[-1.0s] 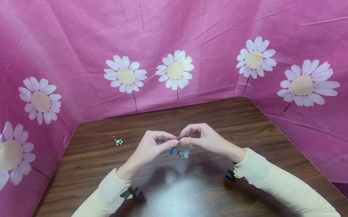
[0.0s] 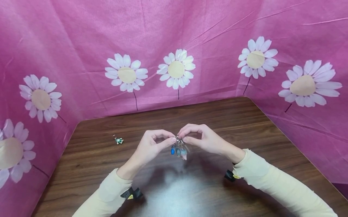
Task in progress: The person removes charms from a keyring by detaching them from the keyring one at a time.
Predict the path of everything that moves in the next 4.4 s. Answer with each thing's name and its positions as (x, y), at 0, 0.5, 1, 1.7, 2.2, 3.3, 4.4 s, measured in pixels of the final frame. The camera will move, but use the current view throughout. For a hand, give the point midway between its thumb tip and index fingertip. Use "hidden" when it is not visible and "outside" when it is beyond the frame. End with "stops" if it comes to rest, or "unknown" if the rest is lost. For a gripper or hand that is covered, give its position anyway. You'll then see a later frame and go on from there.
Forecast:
left hand: (179, 140) (178, 138) (179, 140) (180, 141) (180, 139) (182, 144) (182, 148)

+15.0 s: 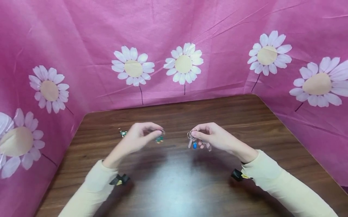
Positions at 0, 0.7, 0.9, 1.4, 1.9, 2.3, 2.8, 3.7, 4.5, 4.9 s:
keyring with key and blue and pink charms: (193, 140) (193, 143) (192, 143) (192, 143) (192, 143) (192, 137) (187, 140) stops
green charm with small ring: (160, 138) (111, 145) stops
left hand: (164, 133) (113, 137) (110, 137) (107, 137) (108, 136) (138, 137) (182, 140) (180, 138) stops
right hand: (194, 137) (194, 140) (193, 141) (192, 140) (193, 140) (192, 132) (186, 134) (189, 140) stops

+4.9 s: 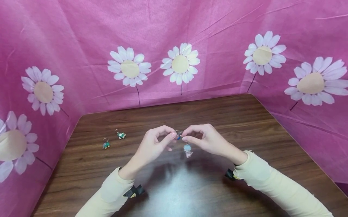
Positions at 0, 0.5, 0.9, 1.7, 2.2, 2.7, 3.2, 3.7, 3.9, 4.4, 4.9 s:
left hand: (180, 136) (181, 137) (181, 135) (181, 133) (183, 135) (183, 136) (182, 132) (180, 132) (180, 132) (182, 133) (186, 143)
right hand: (186, 140) (187, 137) (187, 137) (186, 132) (187, 133) (187, 133) (184, 138) (185, 138) (185, 137) (184, 135) (187, 134)

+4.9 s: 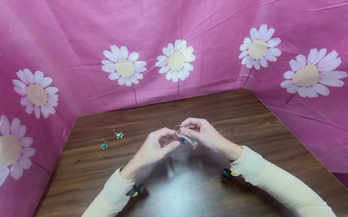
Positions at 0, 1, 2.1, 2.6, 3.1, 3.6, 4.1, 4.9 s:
keyring with key and blue and pink charms: (184, 136) (184, 141) (179, 138) stops
left hand: (183, 140) (181, 140) (179, 131) (178, 133) (178, 133) (179, 134) (178, 133) (182, 140)

